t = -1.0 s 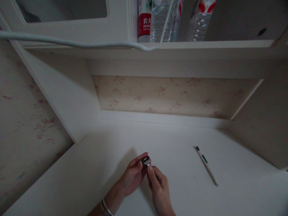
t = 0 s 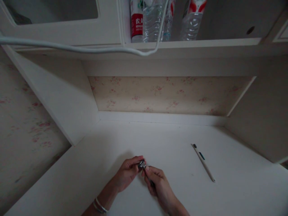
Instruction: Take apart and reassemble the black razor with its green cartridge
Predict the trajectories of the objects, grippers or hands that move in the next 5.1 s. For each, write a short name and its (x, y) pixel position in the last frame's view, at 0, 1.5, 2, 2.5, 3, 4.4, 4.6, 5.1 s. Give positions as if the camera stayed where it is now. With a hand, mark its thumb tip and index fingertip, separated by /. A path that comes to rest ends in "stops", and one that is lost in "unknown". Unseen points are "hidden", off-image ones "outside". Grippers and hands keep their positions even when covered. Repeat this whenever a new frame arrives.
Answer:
black and silver razor handle: (149, 176) (148, 184) (148, 177) (150, 172) (145, 177) (145, 167) (134, 159) (109, 142)
green razor cartridge: (141, 163) (139, 164) (139, 161) (148, 152) (141, 159) (145, 153) (134, 143) (112, 133)
left hand: (138, 168)/(142, 158) (136, 168)/(143, 160) (136, 164)/(141, 157) (142, 163)/(146, 157) (143, 163)/(145, 158) (146, 172)/(148, 176) (136, 164)/(137, 166) (109, 145)/(107, 148)
right hand: (146, 166)/(144, 179) (146, 168)/(143, 181) (143, 173)/(139, 171) (149, 160)/(143, 163) (144, 167)/(138, 169) (145, 162)/(143, 160) (145, 161)/(144, 155) (203, 161)/(203, 162)

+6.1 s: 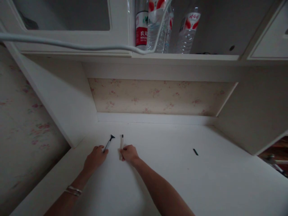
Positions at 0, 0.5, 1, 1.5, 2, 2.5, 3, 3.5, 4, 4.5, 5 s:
green razor cartridge: (195, 152) (195, 152) hidden hidden hidden (118, 142) stops
white toothbrush with dark bristles: (122, 147) (116, 142) (115, 141) (113, 141) (113, 141) (113, 141) (113, 140) (113, 143) stops
left hand: (107, 149)/(104, 147) (116, 150)/(115, 150) (113, 148)/(112, 147) (112, 147)/(111, 149) (111, 148)/(111, 150) (111, 148)/(111, 151) (112, 148)/(111, 150) (122, 148)/(120, 155) (149, 160)/(149, 172) (151, 163)/(149, 175) (150, 163)/(148, 174)
right hand: (121, 151)/(121, 156) (132, 148)/(130, 150) (194, 148)/(194, 146) (161, 148)/(158, 148) (117, 145)/(117, 146) (118, 144)/(122, 142) (115, 144)/(119, 140) (147, 164)/(149, 175) (150, 164)/(150, 173) (151, 166)/(150, 174) (150, 167)/(150, 174)

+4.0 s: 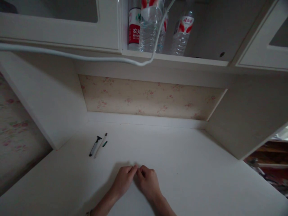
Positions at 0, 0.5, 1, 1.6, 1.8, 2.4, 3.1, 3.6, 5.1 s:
right hand: (138, 168)/(138, 178) (139, 171)/(138, 179) (138, 172)/(137, 179) (137, 174)/(136, 179) stops

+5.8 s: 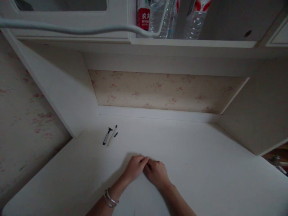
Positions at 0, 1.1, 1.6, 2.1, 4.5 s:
black and silver razor handle: (107, 137) (107, 137) (107, 137) (107, 137) (145, 145)
green razor cartridge: (111, 129) (111, 129) (111, 129) (111, 129) (145, 133)
left hand: (148, 157)/(145, 167) (148, 157)/(145, 167) (148, 157)/(145, 167) (125, 142)/(123, 150) (146, 148)/(146, 148)
right hand: (146, 163)/(145, 167) (146, 163)/(145, 168) (146, 164)/(145, 168) (144, 161)/(146, 169) (179, 153)/(174, 148)

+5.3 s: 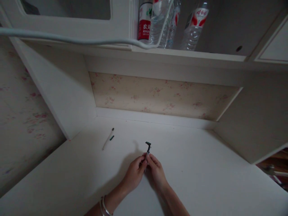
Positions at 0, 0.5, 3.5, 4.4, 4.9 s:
black and silver razor handle: (147, 158) (147, 162) (140, 167) (146, 170) (146, 176)
green razor cartridge: (148, 143) (145, 146) (138, 150) (143, 154) (142, 158)
left hand: (148, 161)/(150, 160) (139, 152)/(143, 151) (135, 149)/(138, 144) (139, 154)/(143, 149) (140, 159)/(144, 153)

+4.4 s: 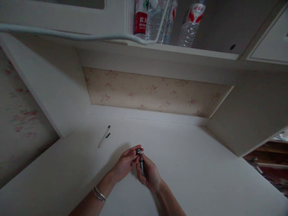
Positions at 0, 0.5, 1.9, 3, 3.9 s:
black and silver razor handle: (142, 166) (142, 171) (141, 164) (175, 149) (178, 151)
green razor cartridge: (139, 150) (139, 154) (134, 146) (137, 150) (137, 152)
left hand: (136, 150)/(140, 146) (136, 156)/(140, 149) (130, 147)/(135, 143) (139, 153)/(138, 145) (139, 160)/(134, 145)
right hand: (142, 153)/(136, 161) (142, 155)/(138, 167) (140, 158)/(137, 155) (175, 150)/(175, 146) (154, 152)/(151, 154)

